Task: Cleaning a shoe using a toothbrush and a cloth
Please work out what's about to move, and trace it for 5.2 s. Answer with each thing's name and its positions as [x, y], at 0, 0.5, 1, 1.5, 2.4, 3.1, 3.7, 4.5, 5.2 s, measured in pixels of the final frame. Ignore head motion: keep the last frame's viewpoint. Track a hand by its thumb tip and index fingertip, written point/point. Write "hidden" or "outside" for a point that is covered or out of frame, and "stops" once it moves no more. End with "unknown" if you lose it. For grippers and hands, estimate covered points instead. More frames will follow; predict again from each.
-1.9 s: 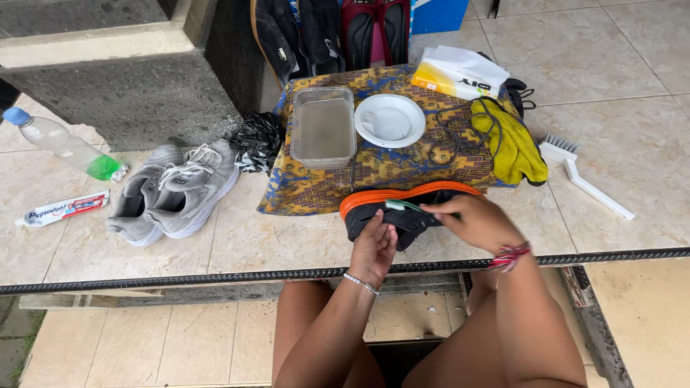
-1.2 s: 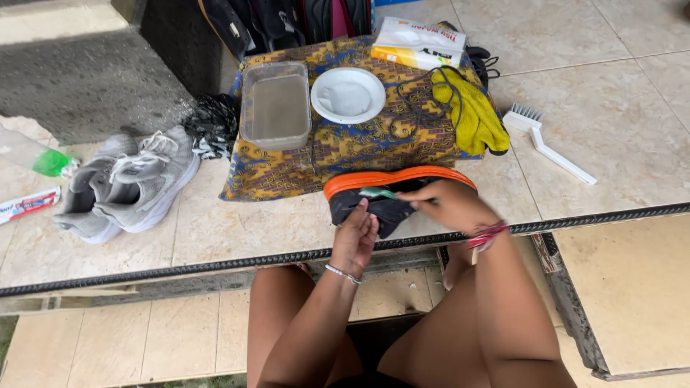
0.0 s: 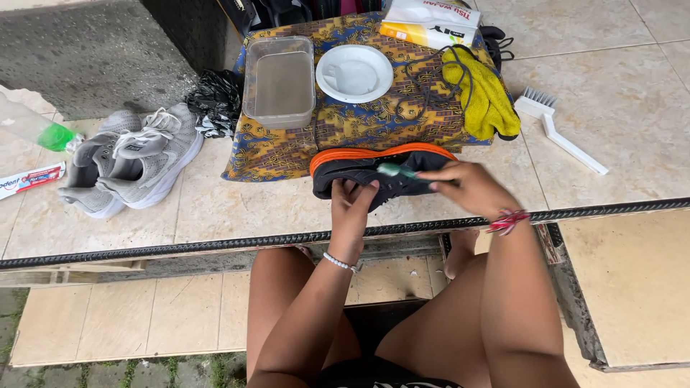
black shoe with orange sole: [383, 176] [384, 171] [386, 169] [388, 170] [386, 173] [384, 173] [388, 172] [373, 177] [369, 170]
green toothbrush: [414, 176] [429, 169] [417, 177] [430, 157] [414, 160] [438, 152] [440, 158] [342, 120] [353, 124]
left hand: [382, 179]/[349, 169] [381, 191]/[373, 158] [374, 181]/[368, 167] [378, 179]/[365, 166] [371, 168]/[365, 157] [369, 167]/[364, 160] [366, 160]/[359, 153] [367, 161]/[359, 157] [359, 153]/[356, 152]
right hand: [434, 187]/[419, 176] [445, 178]/[434, 167] [435, 187]/[421, 173] [438, 172]/[429, 164] [426, 177]/[413, 167] [450, 166]/[437, 155] [452, 175]/[437, 159] [361, 137]/[354, 121] [381, 140]/[359, 125]

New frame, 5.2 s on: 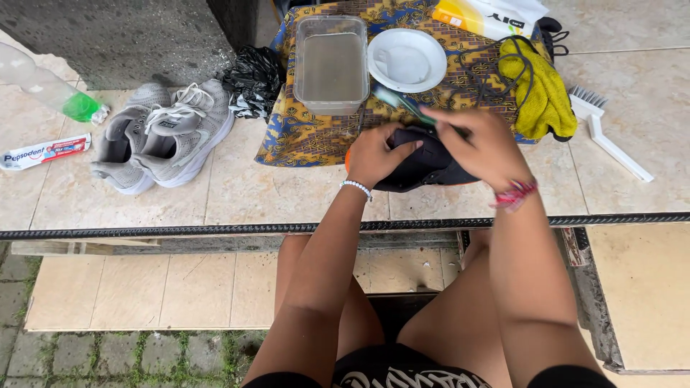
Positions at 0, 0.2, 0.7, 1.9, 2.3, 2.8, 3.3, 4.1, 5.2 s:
black shoe with orange sole: [420, 160] [426, 159] [433, 160] [427, 160] [431, 157] stops
green toothbrush: [416, 111] [446, 156] [460, 154] [429, 159] [428, 158] [418, 162] [432, 158] [417, 175] [434, 172]
left hand: [413, 141]/[406, 140] [411, 142]/[406, 136] [414, 141]/[409, 140] [417, 138]/[414, 146] [416, 140]/[412, 144] [413, 140]/[405, 145] [412, 132]/[402, 156] [417, 134]/[405, 157] [423, 129]/[394, 155]
right hand: [445, 129]/[423, 112] [466, 172]/[451, 158] [493, 165]/[474, 156] [435, 161]/[445, 156] [428, 161]/[439, 156] [421, 165]/[428, 161] [443, 159]/[450, 154] [424, 178]/[434, 174] [442, 177]/[458, 175]

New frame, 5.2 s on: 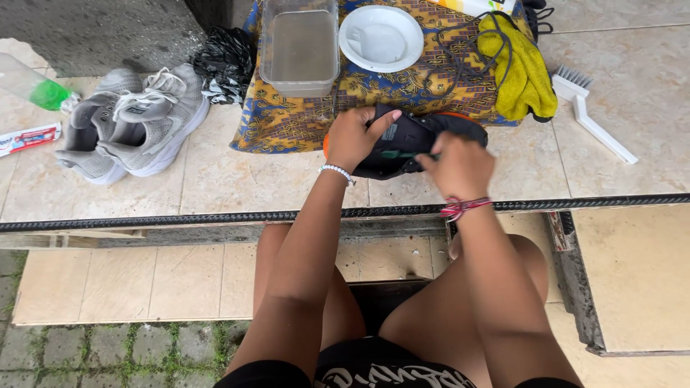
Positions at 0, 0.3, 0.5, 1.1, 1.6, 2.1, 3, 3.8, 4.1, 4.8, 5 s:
green toothbrush: [413, 156] [422, 142] [448, 153] [431, 110] [355, 59] [324, 64] [420, 148] [424, 148] [426, 142] [416, 149] [409, 161]
left hand: [398, 110]/[369, 138] [393, 123]/[380, 136] [367, 147]/[391, 113] [423, 129]/[403, 135] [412, 130]/[410, 131] [405, 137]/[410, 134] [367, 127]/[369, 116] [375, 118]/[372, 122] stops
right hand: [422, 161]/[437, 158] [421, 148]/[436, 146] [429, 159]/[445, 153] [457, 125]/[445, 121] [386, 65]/[375, 65] [359, 70]/[345, 78] [437, 157]/[431, 150] [442, 156]/[433, 152] [444, 152]/[436, 147] [431, 164]/[424, 155] [429, 168]/[420, 162]

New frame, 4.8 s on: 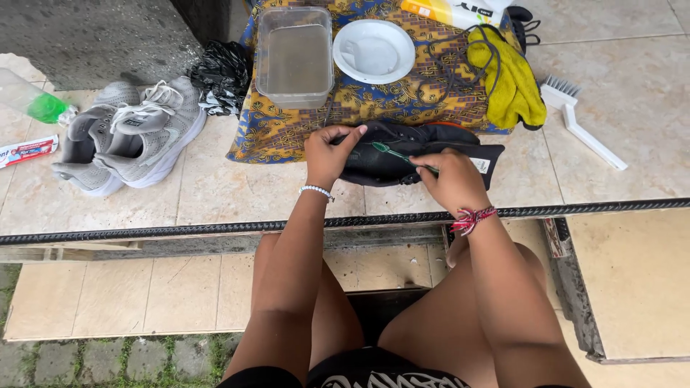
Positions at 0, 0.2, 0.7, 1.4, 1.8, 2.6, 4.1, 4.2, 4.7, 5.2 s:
green toothbrush: [405, 158] [399, 170] [415, 163] [386, 154] [378, 167] [393, 161] [383, 164] [405, 164] [378, 167] [401, 162]
right hand: [420, 173]/[413, 165] [418, 177]/[410, 171] [431, 168]/[422, 162] [396, 158]/[391, 156] [384, 170]/[392, 173] [403, 162]/[409, 162] [393, 168]/[406, 164] [419, 164]/[429, 163] [395, 173]/[386, 168] [416, 168]/[409, 160]

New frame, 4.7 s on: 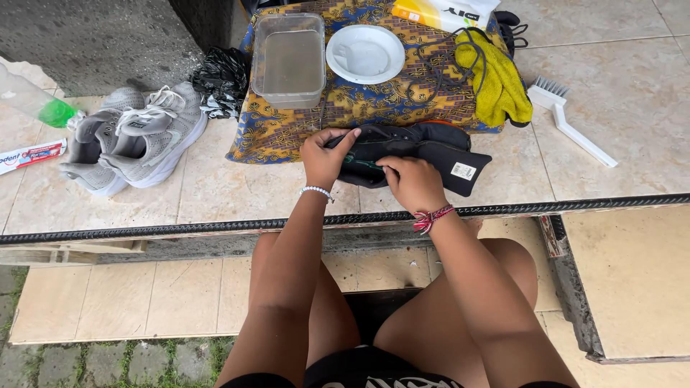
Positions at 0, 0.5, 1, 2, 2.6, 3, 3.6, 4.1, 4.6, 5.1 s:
green toothbrush: [371, 164] [392, 158] [379, 158] [413, 156] [406, 163] [410, 157] [405, 155] [366, 159] stops
right hand: [388, 169]/[378, 164] [407, 163]/[401, 156] [396, 164]/[385, 153] [430, 165]/[422, 157] [421, 174]/[413, 168] [424, 171]/[416, 164] [419, 172]/[410, 163] [386, 170]/[372, 165] [378, 169]/[365, 166] [377, 171]/[365, 165]

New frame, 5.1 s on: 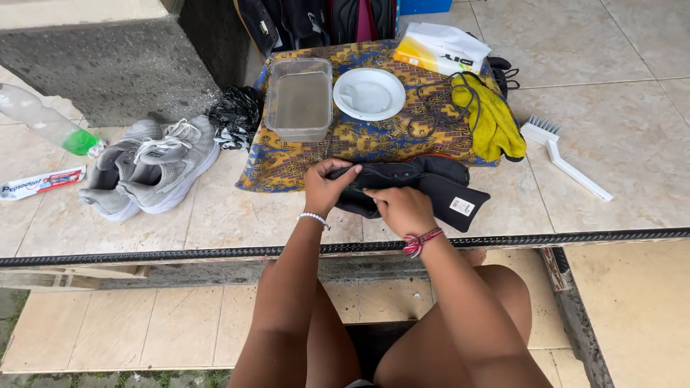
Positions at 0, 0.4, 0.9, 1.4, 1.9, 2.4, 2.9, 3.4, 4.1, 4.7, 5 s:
green toothbrush: [363, 191] [368, 193] [389, 180] [398, 183] [373, 198] [386, 181] [392, 198] [410, 181] [407, 182] [416, 193] [407, 206]
right hand: [378, 201]/[367, 195] [382, 203]/[371, 197] [404, 189]/[393, 181] [413, 192]/[402, 183] [387, 204]/[376, 198] [400, 188]/[388, 180] [407, 204]/[394, 197] [424, 192]/[416, 182] [420, 193]/[411, 182] [435, 206]/[419, 196] [420, 216]/[410, 206]

